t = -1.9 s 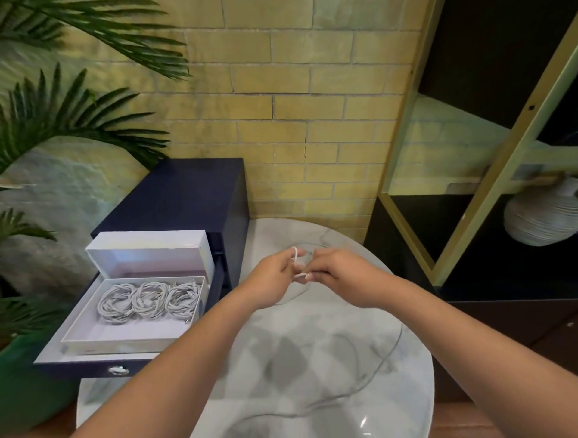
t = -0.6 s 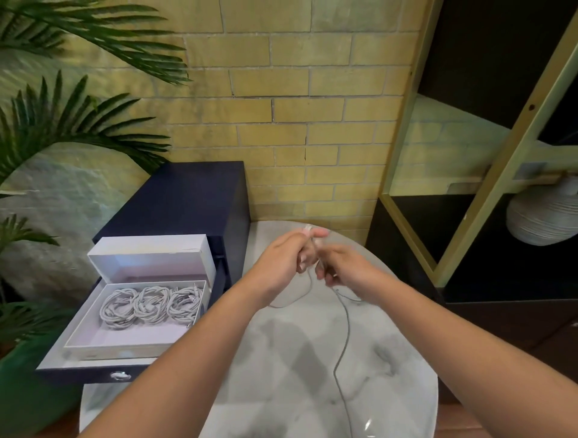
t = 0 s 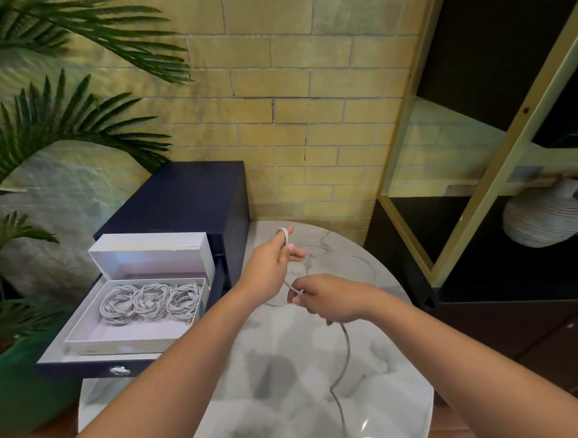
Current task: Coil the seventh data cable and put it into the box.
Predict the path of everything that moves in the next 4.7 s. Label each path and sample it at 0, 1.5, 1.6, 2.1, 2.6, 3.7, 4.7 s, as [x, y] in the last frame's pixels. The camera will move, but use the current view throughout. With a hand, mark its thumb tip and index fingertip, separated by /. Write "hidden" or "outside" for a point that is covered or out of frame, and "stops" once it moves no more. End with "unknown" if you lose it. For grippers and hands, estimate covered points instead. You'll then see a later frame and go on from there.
white data cable: [291, 285] [293, 251] [292, 253] [287, 257] [293, 257] [301, 234] [300, 261]
left hand: [288, 242]/[297, 232] [291, 218]/[302, 209] [292, 218]/[299, 208] [290, 241]/[292, 222] [303, 263]/[295, 264] [301, 233]/[320, 232] [310, 267]/[316, 259]
right hand: [293, 293]/[293, 301] [297, 260]/[292, 273] [297, 272]/[290, 277] [294, 276]/[296, 292] [308, 245]/[309, 250] [318, 239]/[319, 258] [317, 263]/[319, 269]

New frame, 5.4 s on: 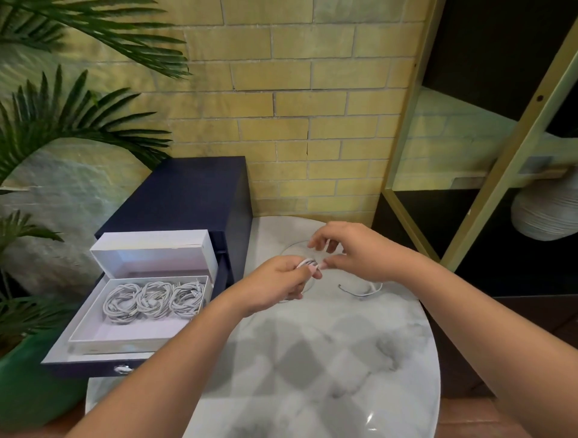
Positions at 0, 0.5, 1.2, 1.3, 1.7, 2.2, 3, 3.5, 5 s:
white data cable: [309, 267] [306, 278] [312, 279] [313, 281] [313, 281] [312, 283] [296, 262] [300, 266] [308, 274]
left hand: [314, 263]/[322, 278] [305, 279]/[310, 281] [314, 265]/[310, 271] [318, 267]/[314, 273] [317, 272]/[311, 276] [314, 274]/[308, 278] [286, 243]/[287, 254] [309, 249]/[302, 254] [309, 251]/[307, 260]
right hand: [317, 261]/[306, 247] [314, 277]/[309, 261] [315, 265]/[307, 251] [317, 259]/[311, 245] [318, 268]/[312, 258] [317, 246]/[308, 249] [307, 256]/[309, 251] [299, 271]/[306, 260] [314, 264]/[314, 264]

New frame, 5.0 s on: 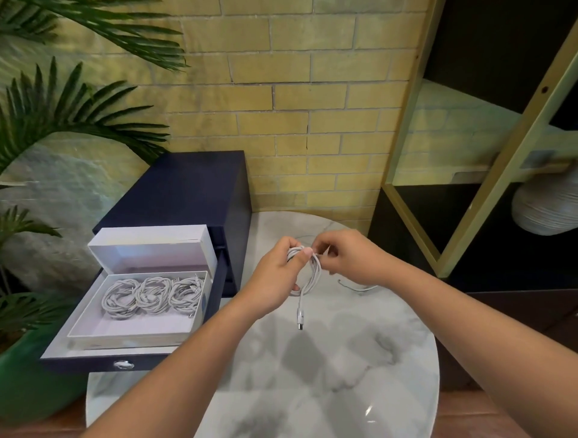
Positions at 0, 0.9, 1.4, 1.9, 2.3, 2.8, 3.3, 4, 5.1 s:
white data cable: [308, 269] [306, 275] [292, 264] [294, 258] [297, 258] [302, 264] [303, 272] [300, 264] [308, 289]
left hand: [309, 246]/[306, 255] [311, 251]/[302, 259] [292, 241]/[286, 252] [286, 236]/[286, 245] [308, 258]/[297, 246] [311, 268]/[298, 257] [311, 266]/[291, 264] [307, 255]/[287, 264] [313, 259]/[308, 279]
right hand: [313, 259]/[314, 259] [333, 251]/[318, 249] [335, 255]/[333, 255] [307, 274]/[309, 268] [306, 271]/[306, 262] [309, 261]/[312, 248] [320, 262]/[309, 259] [311, 269]/[300, 261] [322, 265]/[315, 267]

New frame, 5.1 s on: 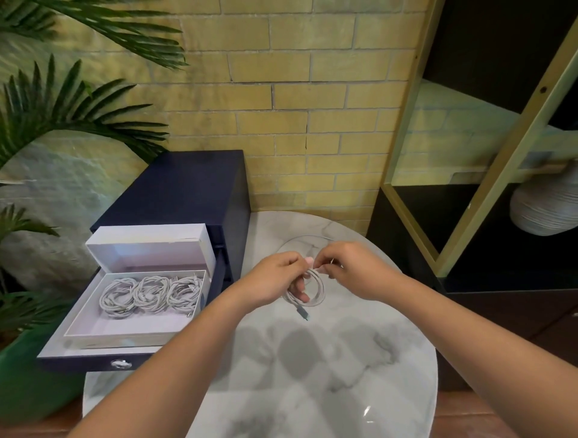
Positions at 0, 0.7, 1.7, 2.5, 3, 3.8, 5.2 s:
white data cable: [307, 288] [308, 273] [306, 268] stops
left hand: [312, 257]/[307, 277] [310, 254]/[300, 265] [298, 244]/[298, 258] [293, 242]/[301, 257] [305, 246]/[308, 260] [293, 244]/[299, 262] [297, 254]/[297, 255]
right hand: [321, 264]/[314, 266] [320, 272]/[318, 266] [310, 274]/[307, 256] [321, 262]/[325, 258] [318, 260]/[308, 262] [305, 267]/[304, 254] [316, 268]/[312, 257]

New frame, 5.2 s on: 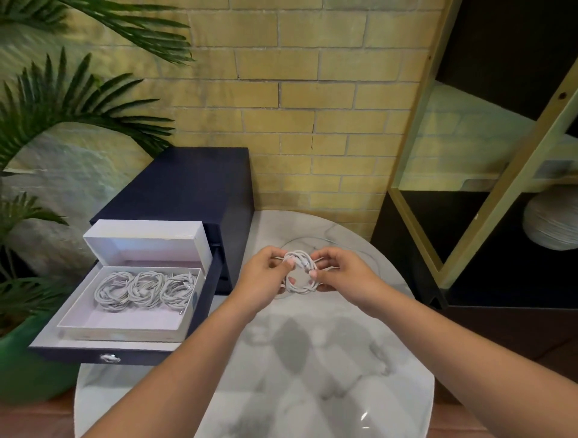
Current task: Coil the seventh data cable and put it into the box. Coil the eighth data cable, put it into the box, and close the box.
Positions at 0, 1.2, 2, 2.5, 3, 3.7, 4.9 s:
white data cable: [299, 272] [116, 304] [123, 310] [123, 310] hidden hidden [114, 313]
white data cable: [318, 238] [318, 238] [318, 238] [318, 238] [318, 238] [315, 255] [319, 259]
left hand: [292, 258]/[292, 259] [86, 293]/[98, 290] [90, 297]/[104, 292] [92, 300]/[104, 298] [158, 271]/[161, 274] [338, 288]/[341, 287] [327, 288]/[336, 294]
right hand: [310, 273]/[306, 262] [169, 323]/[174, 291] [168, 324]/[173, 311] [168, 324]/[173, 310] [214, 302]/[214, 290] [379, 298]/[374, 290] [374, 274]/[368, 273]

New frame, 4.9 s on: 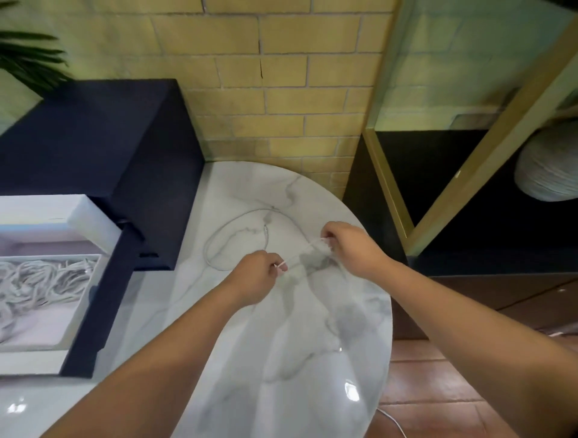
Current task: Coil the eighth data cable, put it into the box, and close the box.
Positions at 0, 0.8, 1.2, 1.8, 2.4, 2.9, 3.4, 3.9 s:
white data cable: [275, 221] [248, 277] [228, 286] [247, 249] [242, 229] [231, 222] [227, 257] [216, 262]
left hand: [272, 264]/[284, 269] [209, 240]/[235, 244] [214, 239]/[231, 232] [218, 253]/[235, 267] [209, 253]/[233, 258] [195, 238]/[223, 247] [207, 243]/[221, 216] [198, 263]/[205, 273]
right hand: [330, 244]/[324, 242] [250, 262]/[245, 280] [208, 304]/[214, 309] [246, 243]/[255, 250] [248, 220]/[246, 218] [241, 231]/[245, 239] [213, 303]/[218, 311] [219, 263]/[228, 270]

